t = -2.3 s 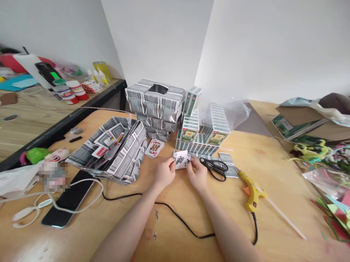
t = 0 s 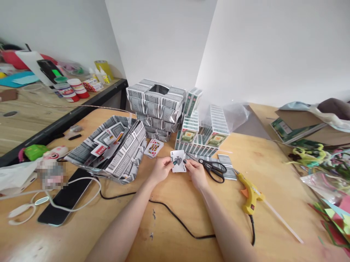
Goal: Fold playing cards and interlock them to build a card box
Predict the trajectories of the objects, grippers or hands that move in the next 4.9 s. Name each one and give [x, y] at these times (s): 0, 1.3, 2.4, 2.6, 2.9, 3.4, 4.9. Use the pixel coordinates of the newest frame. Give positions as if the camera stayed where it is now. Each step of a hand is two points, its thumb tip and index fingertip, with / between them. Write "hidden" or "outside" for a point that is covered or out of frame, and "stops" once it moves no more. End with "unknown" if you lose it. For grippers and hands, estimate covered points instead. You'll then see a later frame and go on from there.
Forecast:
ace of spades playing card: [178, 161] [178, 164] [180, 165] [179, 166] [179, 166] [180, 167] [177, 169]
left hand: [177, 163]/[175, 167] [175, 160]/[177, 157] [175, 161]/[176, 152] [175, 161]/[177, 153] [175, 161]/[177, 153] [175, 161]/[178, 156] [172, 161]/[175, 164]

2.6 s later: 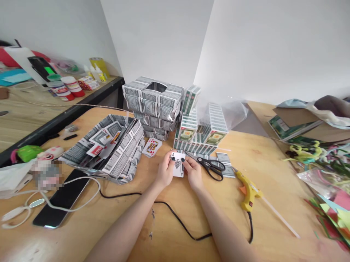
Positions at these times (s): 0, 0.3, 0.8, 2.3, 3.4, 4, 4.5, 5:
left hand: [173, 160]/[175, 152] [173, 160]/[176, 152] [173, 160]/[176, 154] [170, 160]/[174, 163] [176, 162]/[176, 160] [175, 162]/[176, 162] stops
right hand: [184, 161]/[180, 160] [183, 161]/[181, 160] [184, 161]/[182, 160] [182, 165]/[181, 166] [181, 165]/[179, 166] [181, 166]/[180, 168] [181, 164]/[180, 167] [180, 164]/[178, 166]

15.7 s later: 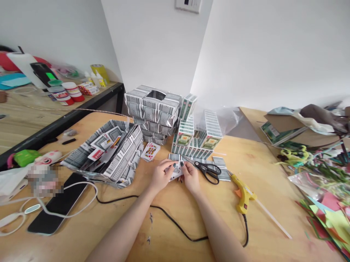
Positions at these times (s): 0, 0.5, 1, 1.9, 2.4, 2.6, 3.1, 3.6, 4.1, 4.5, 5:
ace of spades playing card: [176, 170] [176, 166] [176, 167] [177, 167] [177, 168] [178, 169] [177, 166] [177, 163] [176, 166] stops

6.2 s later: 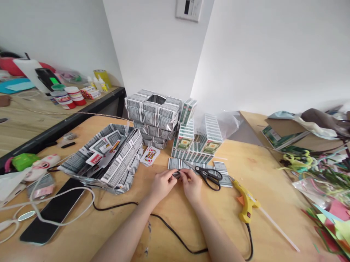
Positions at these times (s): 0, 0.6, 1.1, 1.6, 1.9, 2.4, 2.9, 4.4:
left hand: [171, 177]/[179, 170] [174, 174]/[177, 165] [174, 176]/[177, 170] [174, 171]/[172, 173] [173, 169]/[172, 171] [172, 171]/[172, 172] [176, 172]/[174, 164] [166, 171]/[170, 169]

